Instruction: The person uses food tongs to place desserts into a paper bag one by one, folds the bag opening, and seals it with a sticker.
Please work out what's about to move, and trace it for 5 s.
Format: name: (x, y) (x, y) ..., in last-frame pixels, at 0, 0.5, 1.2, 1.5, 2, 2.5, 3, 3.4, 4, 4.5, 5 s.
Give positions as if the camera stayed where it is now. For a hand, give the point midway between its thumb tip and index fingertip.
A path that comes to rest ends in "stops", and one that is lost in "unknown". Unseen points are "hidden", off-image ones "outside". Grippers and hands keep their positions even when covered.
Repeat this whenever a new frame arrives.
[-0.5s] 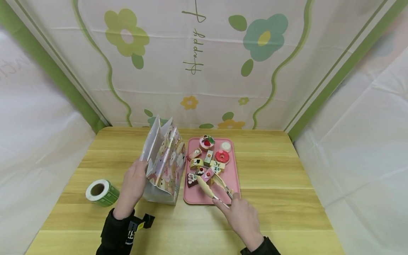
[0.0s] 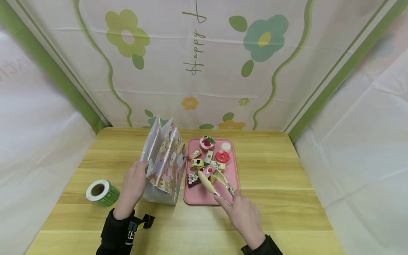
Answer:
cream food tongs: (221, 190) (221, 185) (217, 167) (210, 154) (184, 143) (175, 145) (167, 142) (169, 142) (167, 143) (166, 143) (184, 157)
pink cake slice with cherry: (208, 171) (209, 166) (202, 148) (193, 133) (161, 123) (153, 133) (152, 136) (153, 137) (151, 139) hidden hidden
right hand: (224, 203) (224, 196) (221, 180) (216, 167) (192, 157) (184, 161) (179, 158) (179, 158) (176, 159) (176, 159) (195, 173)

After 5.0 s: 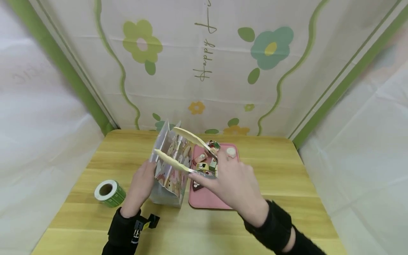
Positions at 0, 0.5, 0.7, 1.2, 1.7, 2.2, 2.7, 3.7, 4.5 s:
cream food tongs: (194, 157) (235, 194) (241, 202) (247, 205) (241, 205) (234, 198) (232, 197) stops
yellow cake slice with white topping: (223, 178) (223, 178) (223, 178) (223, 178) (223, 178) (221, 171) (223, 171) (225, 168) (225, 167)
right hand: (205, 172) (241, 207) (248, 212) (251, 216) (246, 215) (239, 206) (237, 201) (234, 205) (234, 207)

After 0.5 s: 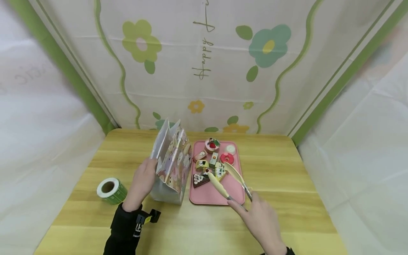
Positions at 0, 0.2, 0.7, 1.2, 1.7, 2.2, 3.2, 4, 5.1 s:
cream food tongs: (234, 191) (240, 198) (246, 201) (241, 201) (234, 194) (232, 193) (230, 193) (232, 192) (231, 184)
yellow cake slice with white topping: (220, 171) (220, 171) (220, 171) (220, 171) (219, 164) (220, 165) (222, 162) (222, 160) (221, 150)
right hand: (240, 202) (247, 208) (250, 212) (246, 211) (238, 202) (237, 197) (234, 201) (234, 203) (234, 197)

